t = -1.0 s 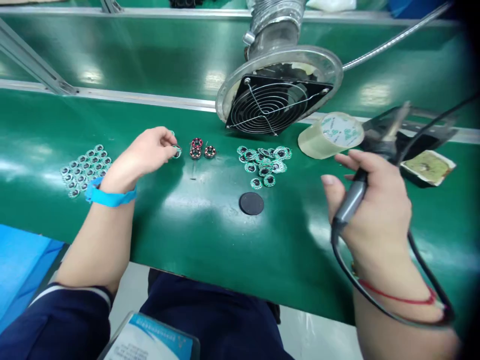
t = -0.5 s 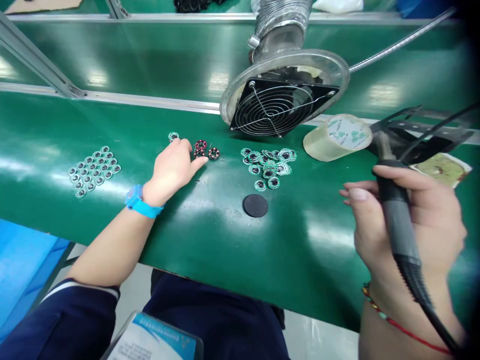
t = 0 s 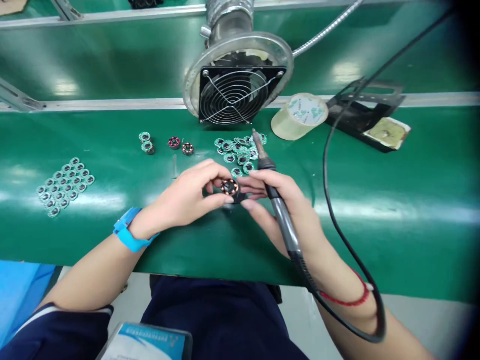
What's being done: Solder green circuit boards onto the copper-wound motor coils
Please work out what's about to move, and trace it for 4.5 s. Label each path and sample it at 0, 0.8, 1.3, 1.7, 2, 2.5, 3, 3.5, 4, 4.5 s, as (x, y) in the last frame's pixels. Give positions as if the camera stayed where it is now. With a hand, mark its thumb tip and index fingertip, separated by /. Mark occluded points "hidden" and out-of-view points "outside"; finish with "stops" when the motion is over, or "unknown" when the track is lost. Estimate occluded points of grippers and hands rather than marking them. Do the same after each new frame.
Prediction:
soldering iron: (271, 182) (275, 186) (260, 191) (261, 194) (258, 190) (267, 190) (268, 189) (272, 184) (270, 184) (256, 188)
copper-wound motor coil: (230, 187) (241, 193) (237, 195) (239, 196) (240, 197) (244, 196) (245, 193) (248, 190) (247, 189) (238, 192)
left hand: (227, 196)/(228, 183) (233, 199)/(243, 187) (247, 201)/(235, 197) (238, 189)/(230, 202) (235, 183)/(229, 195) (237, 184)/(228, 185) (230, 188)/(226, 194) (229, 177)/(222, 188) (239, 192)/(229, 201) (207, 161)/(202, 167)
right hand: (247, 203)/(249, 176) (245, 204)/(251, 175) (241, 203)/(236, 185) (236, 207)/(239, 188) (233, 203)/(238, 182) (238, 205)/(246, 182) (239, 202)/(244, 183) (244, 200)/(253, 176) (241, 198)/(253, 176) (236, 201)/(244, 179)

